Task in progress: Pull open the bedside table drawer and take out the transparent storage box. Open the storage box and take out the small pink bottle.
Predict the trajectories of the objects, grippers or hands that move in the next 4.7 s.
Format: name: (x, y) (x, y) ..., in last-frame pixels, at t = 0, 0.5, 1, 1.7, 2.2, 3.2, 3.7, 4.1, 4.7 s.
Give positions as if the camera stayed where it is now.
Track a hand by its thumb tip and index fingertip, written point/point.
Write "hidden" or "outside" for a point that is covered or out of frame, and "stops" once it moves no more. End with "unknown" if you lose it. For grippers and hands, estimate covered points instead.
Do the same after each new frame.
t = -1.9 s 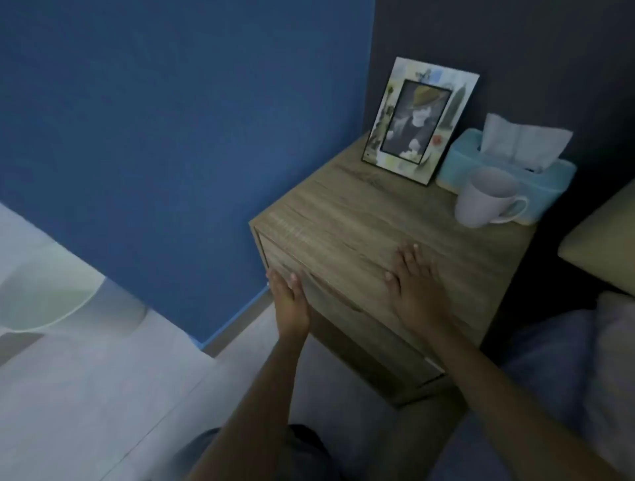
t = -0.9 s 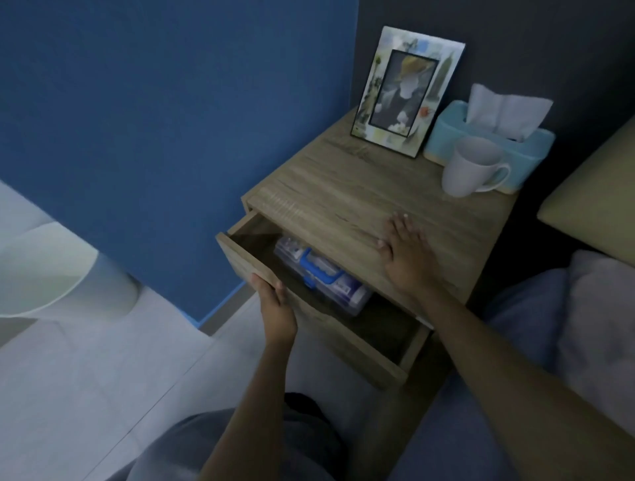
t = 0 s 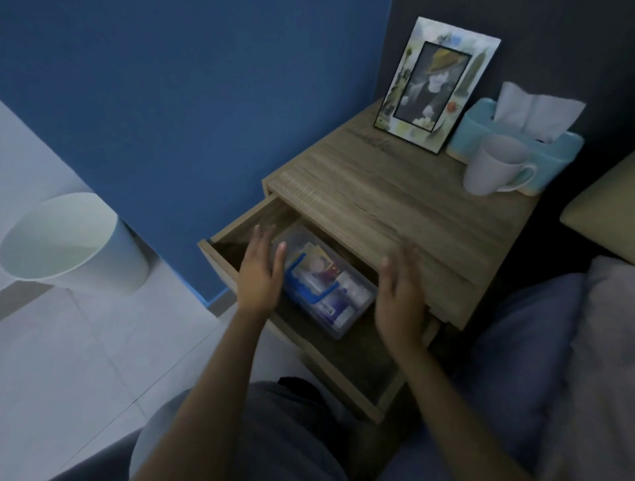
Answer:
transparent storage box with blue handle: (323, 282) (322, 277) (314, 277) (365, 171) (385, 157) (384, 155) (382, 157) (392, 148) (387, 152)
left hand: (283, 243)/(272, 225) (291, 231)/(286, 240) (281, 216)/(271, 248) (305, 129)/(301, 156) (338, 128)/(331, 156) (383, 155)/(389, 192) (382, 176)/(391, 180) (325, 151)/(311, 153) (329, 148)/(325, 150)
right hand: (383, 264)/(397, 245) (355, 290)/(375, 286) (352, 295)/(357, 292) (433, 143)/(412, 164) (434, 137)/(424, 148) (432, 132)/(425, 140) (430, 134)/(423, 144) (468, 129)/(428, 157) (462, 65)/(443, 78)

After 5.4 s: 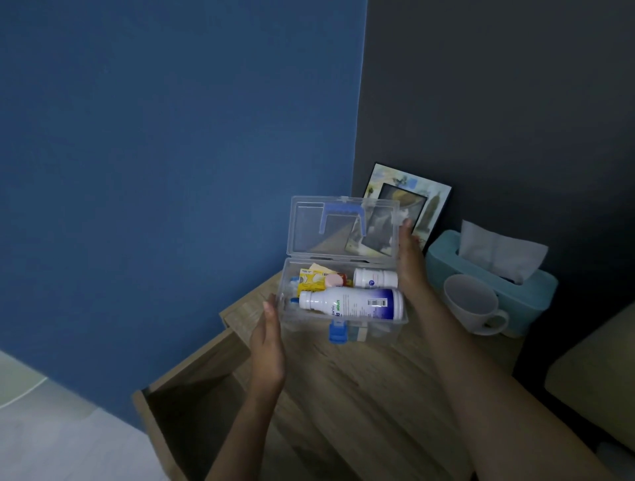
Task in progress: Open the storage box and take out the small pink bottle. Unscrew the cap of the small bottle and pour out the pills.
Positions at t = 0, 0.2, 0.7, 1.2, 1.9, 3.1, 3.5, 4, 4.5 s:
small pink cap: (333, 281) (333, 281) (334, 272) (334, 262) (364, 379) (371, 384) stops
left hand: (269, 303)/(277, 292) (270, 303)/(276, 291) (347, 274)/(321, 271) (338, 264)/(332, 267) (362, 385)/(370, 378) (373, 388)/(378, 402) (373, 388)/(379, 390) (364, 380)/(374, 403) (373, 386)/(380, 383)
right hand: (407, 218)/(398, 221) (408, 221)/(400, 224) (416, 282)/(383, 289) (420, 292)/(384, 298) (375, 396)/(369, 374) (384, 396)/(373, 382) (383, 397)/(373, 385) (383, 396)/(380, 373) (381, 397)/(375, 376)

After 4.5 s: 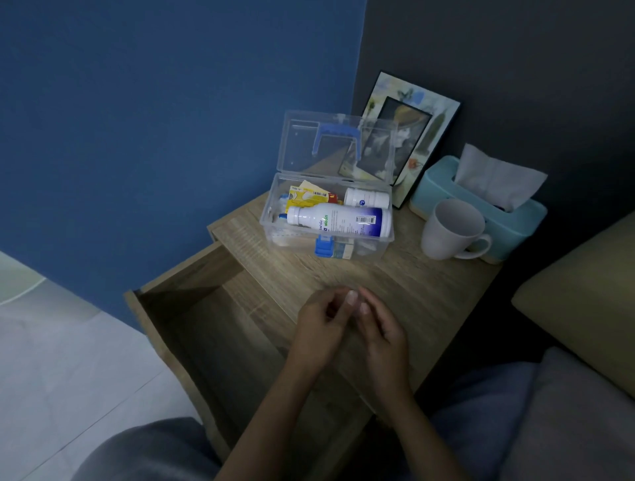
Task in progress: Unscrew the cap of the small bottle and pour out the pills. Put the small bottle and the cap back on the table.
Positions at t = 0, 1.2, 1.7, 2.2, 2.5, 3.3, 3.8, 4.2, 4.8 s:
small pink cap: (352, 300) (352, 311) (352, 317) stops
small clear pill jar: (359, 304) (385, 315) (382, 322) stops
white mug: (453, 230) (453, 230) (453, 230) (453, 230) (453, 230) (454, 230) (458, 234) (435, 285) (434, 280)
left hand: (353, 295)/(360, 294) (354, 326)/(356, 295) (351, 324)/(357, 288) (355, 326)/(357, 287) (355, 326)/(356, 288) (333, 304)/(324, 285) (328, 310)/(323, 286) (326, 309)/(324, 278) (326, 306)/(321, 271)
right hand: (359, 305)/(356, 286) (379, 324)/(380, 304) (375, 334)/(381, 304) (377, 335)/(381, 303) (377, 334)/(380, 303) (495, 235)/(472, 241) (496, 242)/(474, 249) (472, 288)/(452, 299) (493, 279)/(482, 282)

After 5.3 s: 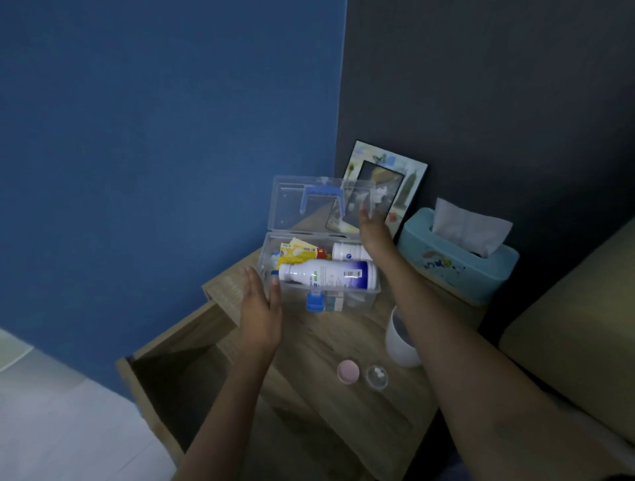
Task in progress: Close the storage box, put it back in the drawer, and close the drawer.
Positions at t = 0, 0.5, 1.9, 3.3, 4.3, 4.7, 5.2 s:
transparent storage box with blue handle: (319, 266) (320, 259) (316, 267) (294, 269) outside (168, 456) (203, 422)
left hand: (275, 277)/(248, 265) (260, 268)/(243, 260) (315, 287)/(322, 314) (259, 229)/(265, 247) (167, 332)/(177, 319) (207, 347)/(202, 369) (222, 340)/(220, 357)
right hand: (359, 202)/(371, 206) (394, 198)/(374, 210) (366, 263)/(373, 253) (361, 247)/(350, 262) (292, 409)/(272, 412) (289, 429)/(285, 425) (284, 413)/(288, 406)

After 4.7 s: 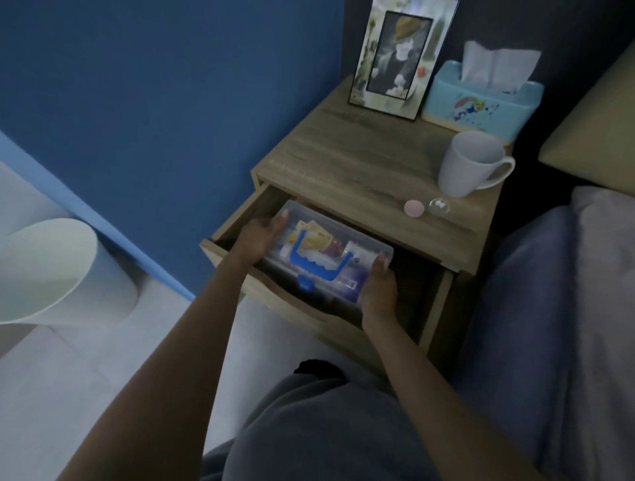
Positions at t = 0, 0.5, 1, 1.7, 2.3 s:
wooden drawer: (322, 307) (322, 307) (324, 306) (333, 279) (334, 242)
transparent storage box with blue handle: (324, 255) (325, 246) (335, 218) (335, 218) hidden
left hand: (290, 209)/(288, 232) (288, 215)/(290, 230) (255, 229)/(225, 226) (265, 215)/(234, 217) (298, 181)/(292, 186)
right hand: (380, 256)/(371, 261) (362, 258)/(358, 259) (355, 199)/(360, 183) (345, 212)/(354, 190) (344, 215)/(354, 192)

